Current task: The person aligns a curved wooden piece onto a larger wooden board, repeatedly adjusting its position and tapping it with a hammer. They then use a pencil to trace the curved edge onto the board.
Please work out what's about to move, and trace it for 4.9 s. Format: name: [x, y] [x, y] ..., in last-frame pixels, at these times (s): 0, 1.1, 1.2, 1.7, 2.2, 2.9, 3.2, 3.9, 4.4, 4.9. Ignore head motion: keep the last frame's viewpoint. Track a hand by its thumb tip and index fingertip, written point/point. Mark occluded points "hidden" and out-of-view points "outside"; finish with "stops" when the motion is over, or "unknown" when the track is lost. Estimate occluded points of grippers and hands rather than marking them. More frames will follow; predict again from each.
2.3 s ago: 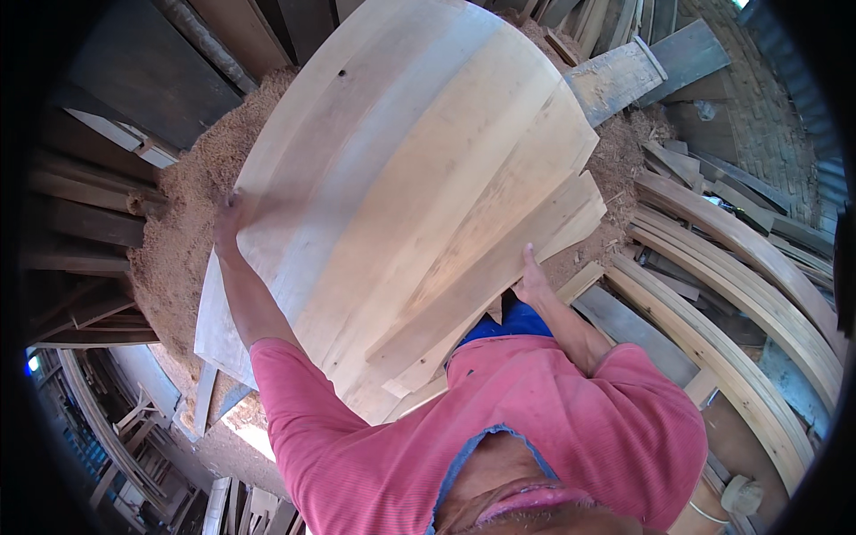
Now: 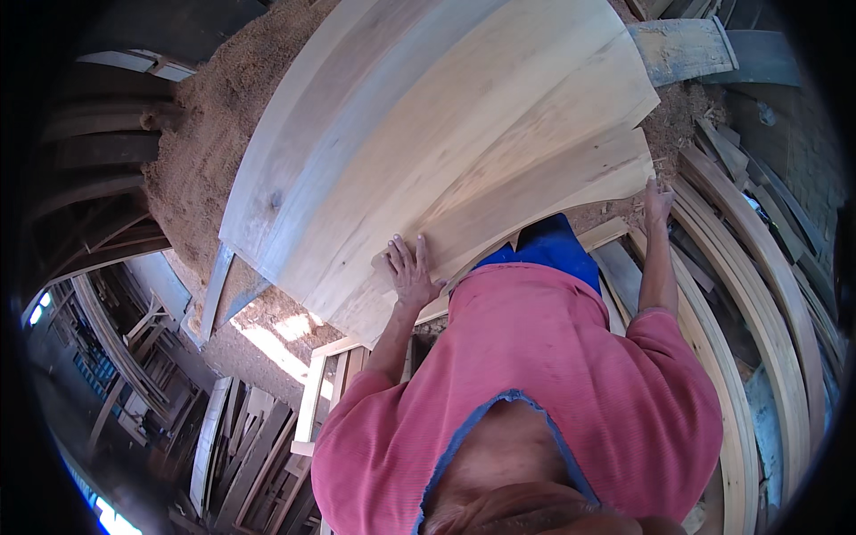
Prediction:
curved wooden rail piece: [522, 198] [501, 176] [497, 173] [494, 170] [490, 155] [490, 149] [489, 149] [495, 153] [499, 153] [492, 151]
left hand: [447, 280]/[416, 236] [420, 238]/[425, 185] [421, 225]/[407, 183] [429, 202]/[442, 206] [425, 167]/[429, 173] [429, 157]/[431, 163] [429, 157]/[431, 163] [425, 157]/[425, 164] stops
right hand: [648, 176]/[660, 185] [640, 173]/[655, 177] [640, 169]/[661, 168] [620, 136]/[630, 128] [605, 170]/[621, 164] [589, 165]/[597, 165] [606, 158]/[617, 156] [627, 177]/[629, 183] [632, 177]/[652, 179] [628, 201]/[628, 207]

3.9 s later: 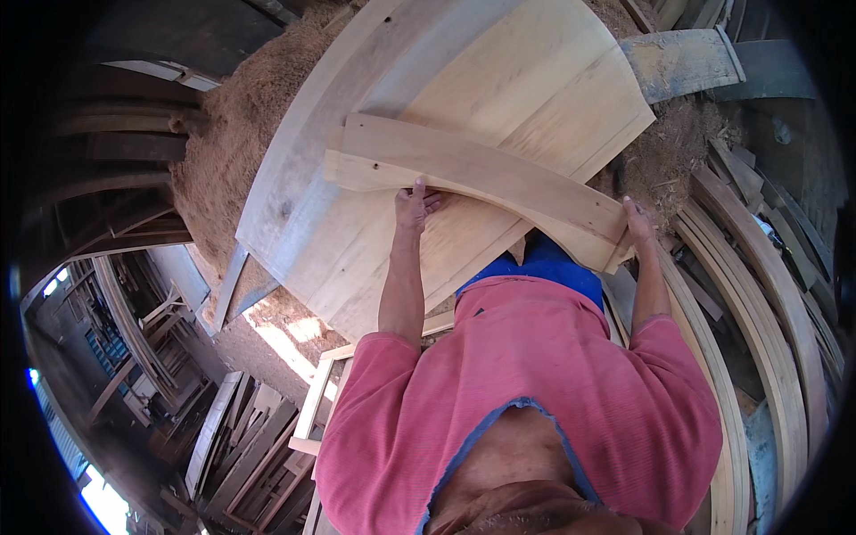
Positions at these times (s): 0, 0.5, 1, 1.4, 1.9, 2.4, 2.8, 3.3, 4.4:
curved wooden rail piece: [490, 174] [490, 173] [487, 170] [491, 170] [484, 170] [486, 167] [485, 160] [502, 147] [549, 123]
left hand: [420, 176]/[423, 183] [420, 174]/[423, 181] [419, 172]/[422, 178] [422, 172]/[426, 178] [424, 172]/[426, 178] [427, 173]/[431, 177] [432, 171]/[430, 175] [453, 146]/[449, 151] [510, 116]/[502, 125]
right hand: [625, 198]/[629, 204] [627, 198]/[651, 200] [626, 223]/[628, 229] [627, 223]/[634, 230] [605, 189]/[622, 190] [541, 182]/[563, 151] [515, 192]/[531, 145] [556, 164]/[581, 145] [604, 154]/[612, 158]

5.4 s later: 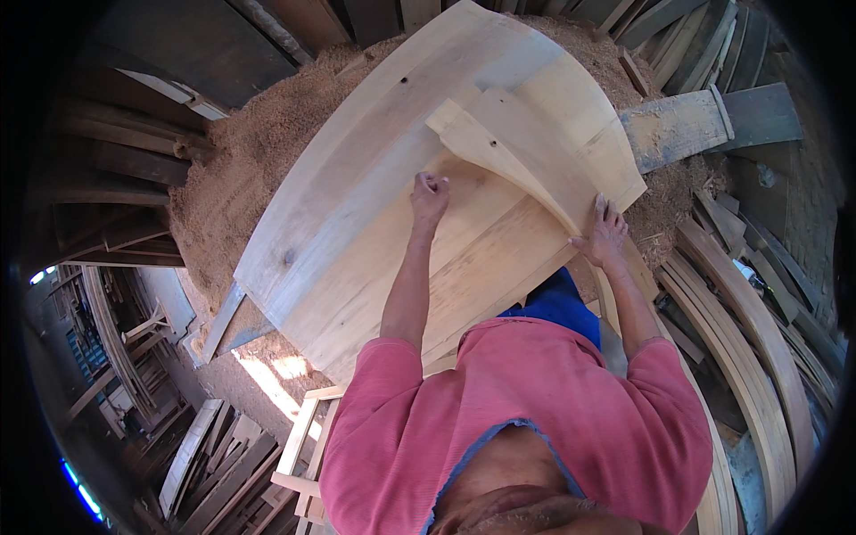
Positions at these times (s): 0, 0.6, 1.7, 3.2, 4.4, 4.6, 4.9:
curved wooden rail piece: [555, 174] [569, 193] [568, 191] [558, 186] [605, 171] stops
left hand: [447, 179]/[432, 175] [342, 152]/[318, 143] [313, 123]/[309, 128] [324, 116]/[315, 122] [363, 139]/[341, 127] stops
right hand: [578, 243]/[605, 197] [583, 270]/[586, 274] [615, 219]/[615, 224] [565, 241]/[595, 190] [629, 215]/[618, 206] stops

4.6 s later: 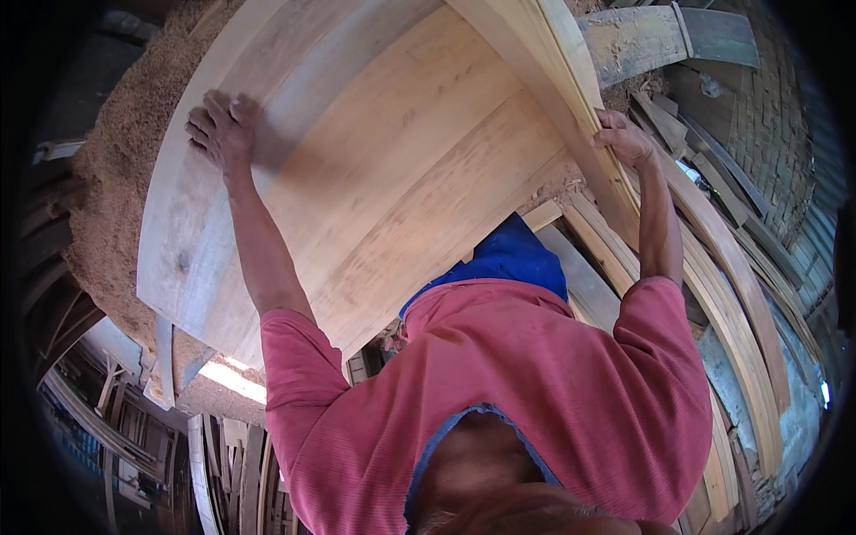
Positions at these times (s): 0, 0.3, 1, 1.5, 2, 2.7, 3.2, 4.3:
curved wooden rail piece: [564, 91] [564, 88] [520, 117] [515, 120] [502, 120] [508, 118] [519, 98] [550, 86]
left hand: [238, 100]/[207, 95] [242, 101]/[211, 95] [332, 113]/[290, 98] [334, 120]/[296, 98] [347, 146]/[307, 127] [351, 136]/[303, 123] [369, 137]/[319, 119] [369, 139]/[319, 120]
right hand: [597, 142]/[577, 125] [595, 141]/[575, 123] [523, 163]/[540, 126] [578, 155]/[597, 143] [564, 161]/[568, 156] [556, 168]/[583, 143] [548, 180]/[564, 120] [593, 158]/[577, 132]

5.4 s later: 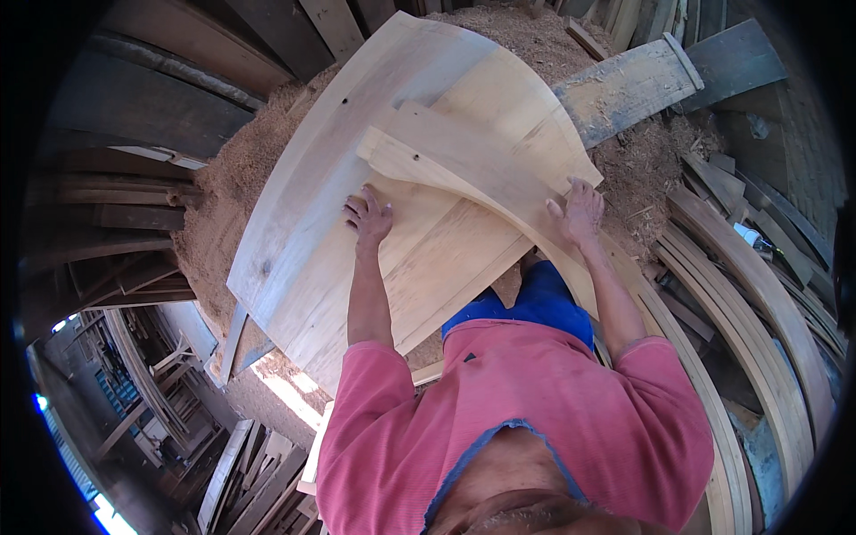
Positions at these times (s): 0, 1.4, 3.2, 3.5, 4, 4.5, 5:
large glued wooden panel: [408, 203] [420, 209] [448, 195] [445, 199] [450, 192] [445, 200] [448, 201]
curved wooden rail piece: [515, 190] [499, 196] [599, 121] [609, 140] [608, 134] [585, 101] [576, 88]
left hand: [389, 205]/[362, 188] [325, 106]/[311, 99] [426, 44]/[410, 31] [420, 47]/[405, 31] [420, 37]/[409, 35] [427, 37]/[417, 41] [436, 38]/[426, 43]
right hand: [550, 209]/[571, 184] [572, 220]/[590, 225] [630, 139]/[645, 154] [626, 137]/[640, 152] [627, 137]/[640, 151] [604, 84]/[621, 77] [552, 42]/[572, 45]

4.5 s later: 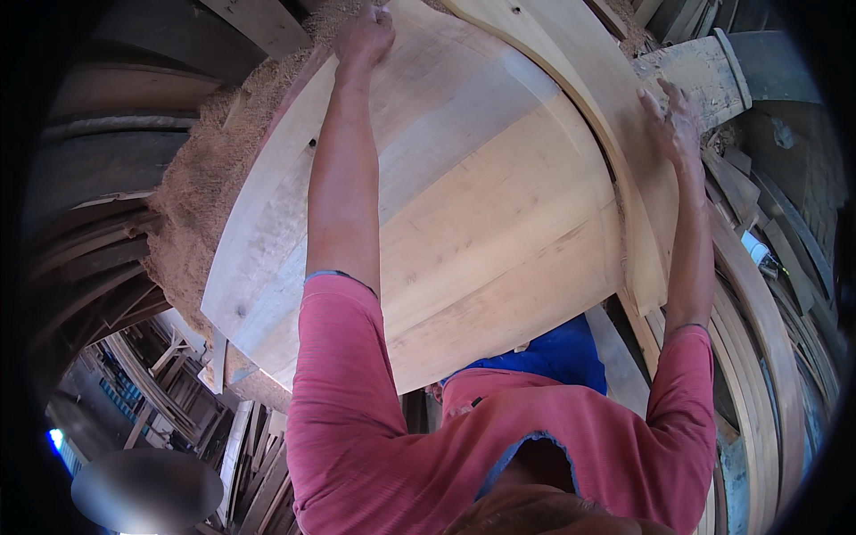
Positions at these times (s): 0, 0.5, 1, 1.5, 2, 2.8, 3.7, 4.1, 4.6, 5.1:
large glued wooden panel: [421, 207] [425, 213] [423, 210] [420, 214] [422, 216] [444, 216] [435, 235] stops
curved wooden rail piece: [609, 107] [600, 88] [596, 78] [594, 78] [595, 80] [638, 163] [632, 148] [633, 144] stops
left hand: [385, 9]/[373, 15] [398, 12]/[385, 17] [399, 16]/[389, 17] [400, 16]/[385, 9] [405, 15]/[395, 18] outside [542, 330]/[557, 331] [541, 326]/[560, 321] [539, 324]/[560, 314] [548, 317]/[569, 307]
right hand: [641, 92]/[661, 81] [574, 23]/[597, 25] [568, 12]/[593, 15] [568, 10]/[604, 33] [567, 18]/[599, 37] [677, 154]/[695, 154] [656, 175]/[658, 167] [657, 173]/[665, 163] stops

